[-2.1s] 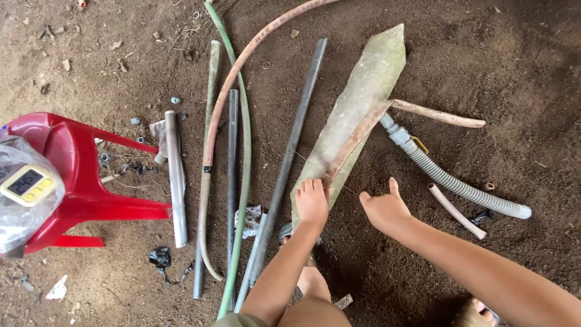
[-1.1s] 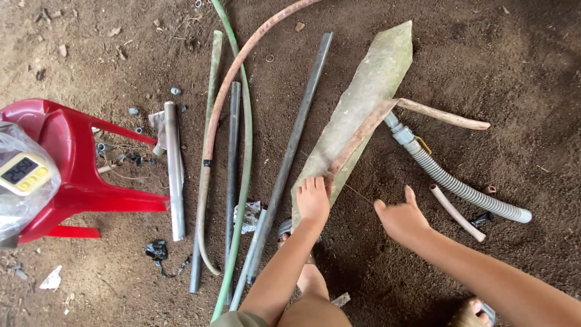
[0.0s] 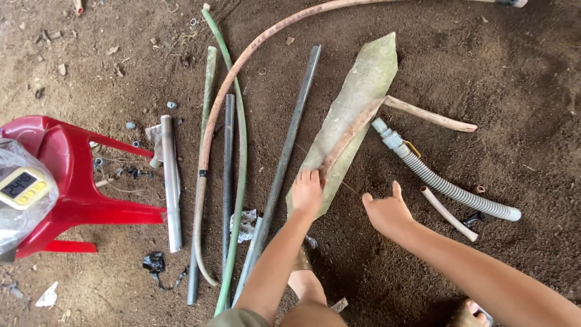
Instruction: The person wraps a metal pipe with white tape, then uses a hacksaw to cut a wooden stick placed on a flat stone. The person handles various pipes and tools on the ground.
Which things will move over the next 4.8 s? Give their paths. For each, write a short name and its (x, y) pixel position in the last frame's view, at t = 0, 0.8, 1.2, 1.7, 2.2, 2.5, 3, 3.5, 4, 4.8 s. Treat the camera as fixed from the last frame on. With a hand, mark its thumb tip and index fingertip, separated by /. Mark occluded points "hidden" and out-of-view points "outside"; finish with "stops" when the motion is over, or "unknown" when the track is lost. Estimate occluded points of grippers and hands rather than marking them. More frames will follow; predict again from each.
thin hacksaw blade: (330, 174) (324, 152) (340, 170) (324, 154) (342, 170) (336, 170) (321, 151) (340, 168) (327, 151) (337, 162)
bent pinkish-brown stick-like pipe: (373, 107) (383, 98) stops
left hand: (323, 179)/(316, 177) (326, 169)/(320, 163) (326, 172)/(318, 165) (329, 170)/(320, 163) (324, 165)/(320, 166) (320, 165)/(319, 167) (321, 166)/(319, 161) (327, 166)/(319, 163) (323, 165)/(321, 163) (327, 169)/(322, 161)
right hand: (387, 210)/(374, 205) (368, 191)/(358, 183) (392, 214)/(382, 203) (372, 192)/(361, 184) (395, 211)/(382, 202) (388, 208)/(376, 199) (370, 187)/(359, 179) (396, 212)/(382, 201) (376, 196)/(363, 182) (390, 206)/(380, 186)

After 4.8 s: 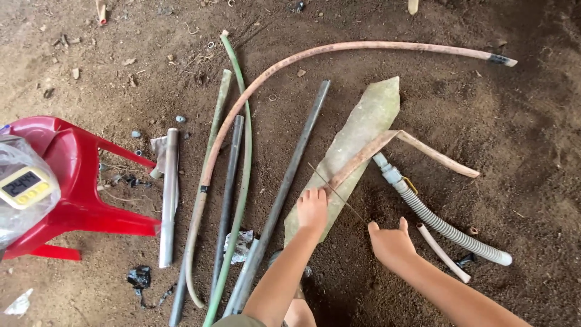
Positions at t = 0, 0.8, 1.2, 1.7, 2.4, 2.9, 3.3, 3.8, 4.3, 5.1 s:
thin hacksaw blade: (338, 194) (349, 203) (334, 187) (343, 198) (331, 185) (349, 201) (342, 192) (346, 200) (332, 189) (345, 204)
right hand: (387, 241)/(377, 221) (397, 249)/(388, 230) (380, 231)/(372, 214) (387, 243)/(379, 225) (376, 228)/(368, 212) (397, 248)/(389, 231) (392, 237)/(383, 220) (395, 246)/(385, 226) (382, 233)/(368, 218) (389, 252)/(388, 244)

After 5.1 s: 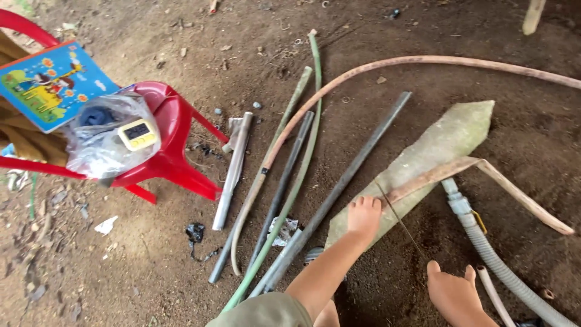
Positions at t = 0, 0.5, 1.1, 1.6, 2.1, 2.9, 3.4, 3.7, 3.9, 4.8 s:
thin hacksaw blade: (401, 223) (392, 211) (385, 203) (398, 217) (391, 203) (400, 220) (386, 197) (400, 218) stops
right hand: (440, 286)/(440, 277) (427, 271)/(428, 252) (429, 268)/(418, 244) (447, 285)/(432, 259) (438, 268)/(423, 246) (451, 285)/(435, 263) (429, 257)/(415, 238) (446, 282)/(436, 259) (449, 288)/(443, 263) (452, 287)/(436, 263)

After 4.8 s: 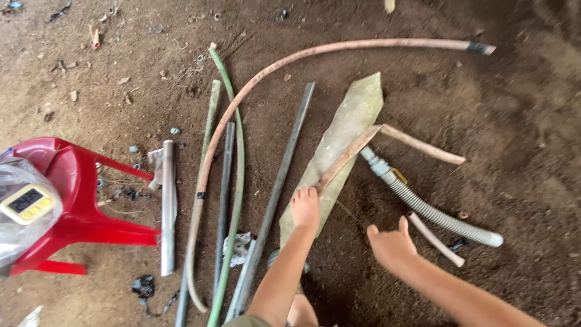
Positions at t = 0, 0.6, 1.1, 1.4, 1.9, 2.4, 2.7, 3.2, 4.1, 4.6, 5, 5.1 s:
thin hacksaw blade: (338, 201) (317, 187) (334, 202) (329, 199) (319, 188) (332, 203) (319, 190) (331, 201) (327, 196) (331, 201) (319, 191) (322, 193)
right hand: (393, 247)/(377, 232) (359, 222)/(353, 210) (382, 245)/(371, 226) (375, 242)/(364, 223) (367, 228)/(355, 216) (386, 246)/(371, 230) (366, 228)/(354, 218) (385, 245)/(370, 231) (378, 234)/(367, 227) (382, 240)/(368, 227) (369, 229)/(358, 220) (374, 232)/(362, 221)

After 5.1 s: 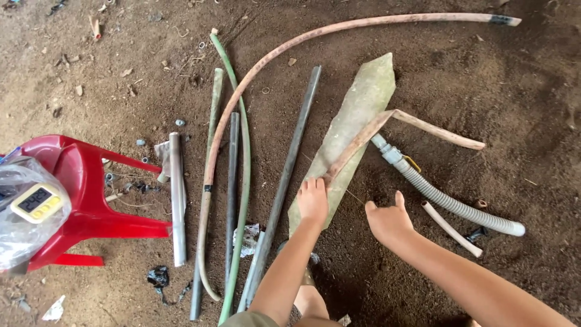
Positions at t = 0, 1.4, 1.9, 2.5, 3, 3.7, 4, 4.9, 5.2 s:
thin hacksaw blade: (334, 180) (341, 178) (338, 178) (331, 179) (333, 181) (344, 193) (332, 181) (333, 183) (328, 178)
right hand: (389, 221)/(376, 209) (374, 208)/(381, 213) (367, 215)/(372, 225) (372, 213)/(376, 214) (378, 214)/(379, 212) (393, 226)/(384, 220) (382, 219)/(373, 212) (381, 224)/(374, 215) (375, 213)/(368, 206)

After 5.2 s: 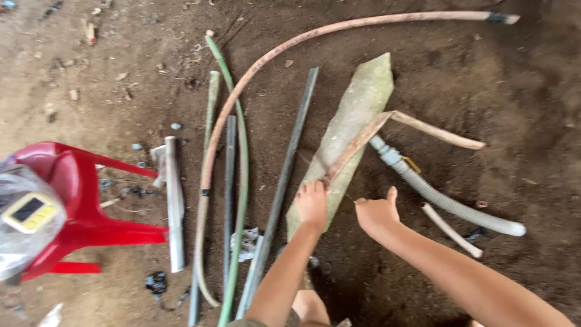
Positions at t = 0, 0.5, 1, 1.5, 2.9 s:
thin hacksaw blade: (327, 178) (355, 191) (338, 173) (356, 187) (343, 192)
right hand: (376, 212)/(368, 206) (411, 231)/(402, 223) (385, 210)/(381, 205) (406, 227)/(403, 224) (393, 227)/(386, 221)

